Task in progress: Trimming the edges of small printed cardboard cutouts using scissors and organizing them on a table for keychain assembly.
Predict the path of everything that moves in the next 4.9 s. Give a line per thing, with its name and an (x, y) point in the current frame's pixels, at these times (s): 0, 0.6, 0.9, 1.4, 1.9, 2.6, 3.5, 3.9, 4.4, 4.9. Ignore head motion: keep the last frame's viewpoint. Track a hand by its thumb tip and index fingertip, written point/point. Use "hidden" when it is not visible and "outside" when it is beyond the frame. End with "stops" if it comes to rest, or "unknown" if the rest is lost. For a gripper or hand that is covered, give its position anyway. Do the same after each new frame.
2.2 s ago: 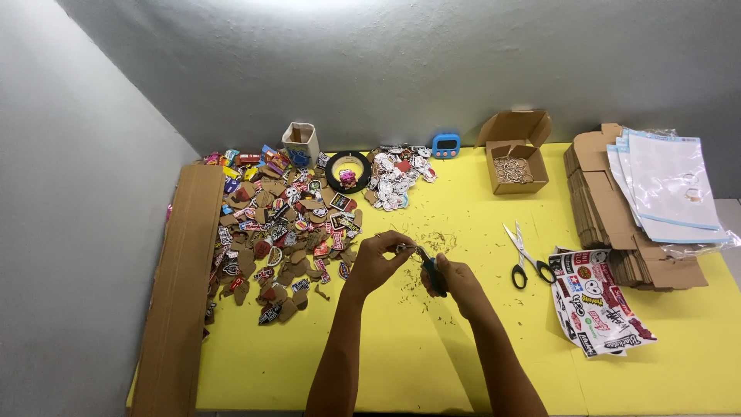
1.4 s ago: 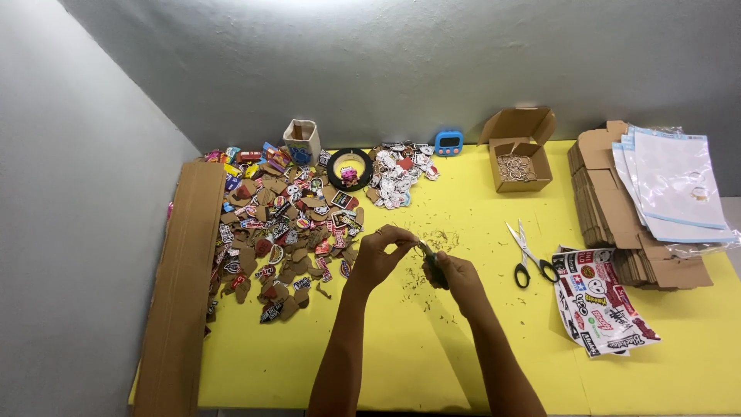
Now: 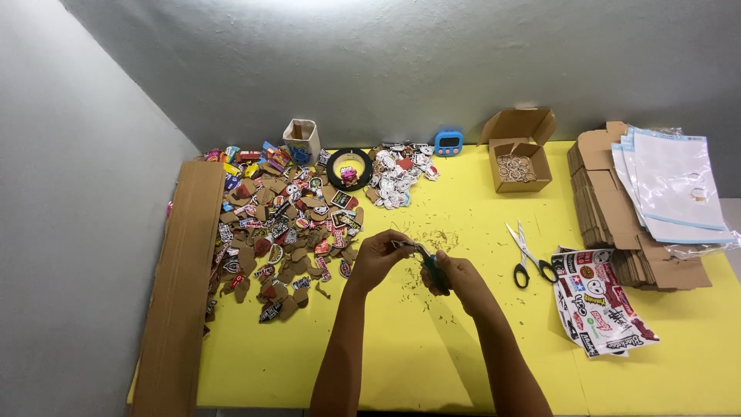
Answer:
teal-handled cutting pliers: (432, 266) (432, 264) (434, 257) (438, 256) (447, 256) (451, 253) (436, 260) stops
small printed cardboard cutout: (406, 244) (409, 244) (411, 242) (413, 242) (411, 247) (419, 253) (412, 251) stops
left hand: (414, 251)/(412, 243) (416, 246)/(416, 242) (417, 243)/(417, 239) (421, 245)/(419, 241) (417, 246)/(417, 244) (425, 253)/(425, 252) (418, 249)/(416, 251) stops
right hand: (434, 246)/(429, 281) (434, 250)/(426, 278) (431, 255)/(430, 263) (421, 263)/(443, 251) (426, 256)/(441, 251) (431, 251)/(437, 249) (424, 267)/(436, 263) (422, 265)/(439, 269) (423, 270)/(439, 254) (426, 273)/(438, 251)

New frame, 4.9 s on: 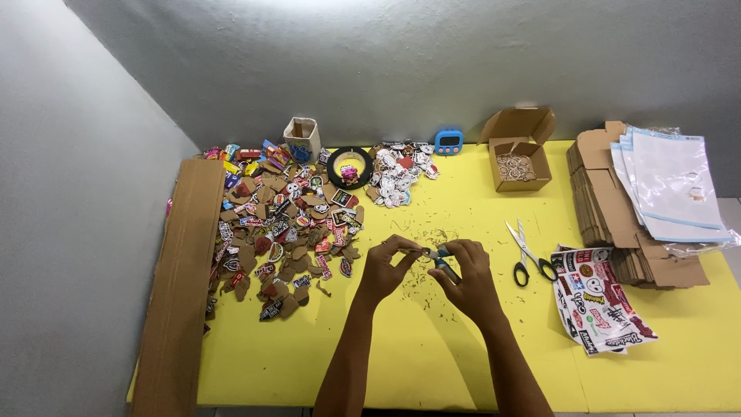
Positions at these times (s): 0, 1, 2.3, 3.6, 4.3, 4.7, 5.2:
right hand: (427, 271)/(440, 249) (427, 271)/(441, 255) (440, 257)/(439, 252) (424, 268)/(436, 240) (429, 264)/(432, 246) (426, 265)/(431, 251) (423, 263)/(431, 250)

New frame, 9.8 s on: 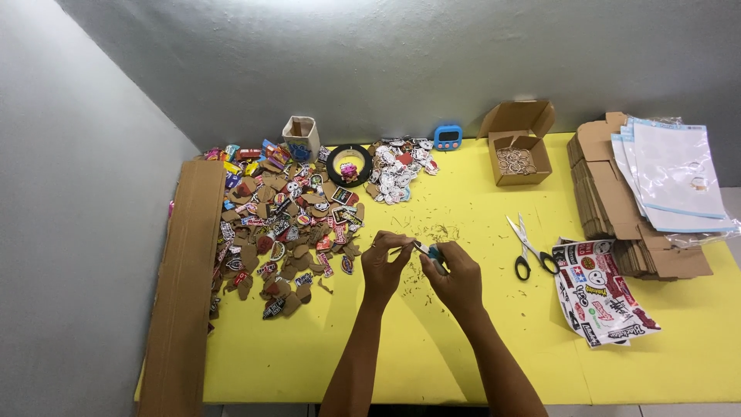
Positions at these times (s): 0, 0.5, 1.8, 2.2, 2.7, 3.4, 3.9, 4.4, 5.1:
teal-handled cutting pliers: (433, 255) (432, 253) (477, 248) stops
small printed cardboard cutout: (408, 244) (410, 244) (377, 191) hidden hidden hidden hidden hidden hidden
left hand: (415, 245)/(411, 244) (414, 245)/(412, 243) (391, 204)/(366, 190) (394, 235)/(381, 214) (391, 233)/(386, 217) (385, 233)/(379, 217) (327, 226)/(319, 215) (335, 230)/(308, 219) (313, 231)/(303, 218)
right hand: (420, 256)/(432, 253) (419, 256)/(434, 250) (465, 246)/(477, 246) (472, 250)/(489, 243) (447, 265)/(451, 252) (437, 263)/(439, 263) stops

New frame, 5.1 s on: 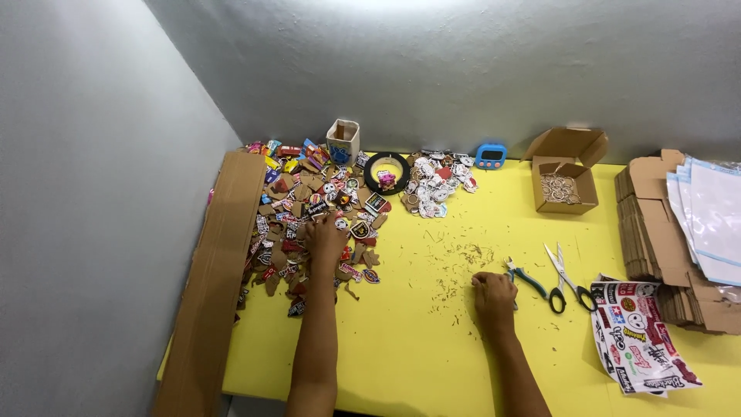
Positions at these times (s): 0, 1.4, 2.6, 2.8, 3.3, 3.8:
round black-printed cardboard cutout: (360, 229) (360, 229) (360, 229) (360, 226) (388, 225) (424, 241)
left hand: (344, 233)/(336, 218) (333, 228)/(324, 213) (348, 227)/(328, 212) (360, 231)/(353, 221) (389, 225)/(384, 212) (424, 240)/(412, 233)
right hand: (474, 279)/(475, 278) (476, 279)/(477, 279) (481, 278)/(476, 271) (480, 278)/(474, 273) (474, 279)/(472, 275) (526, 281)/(527, 269)

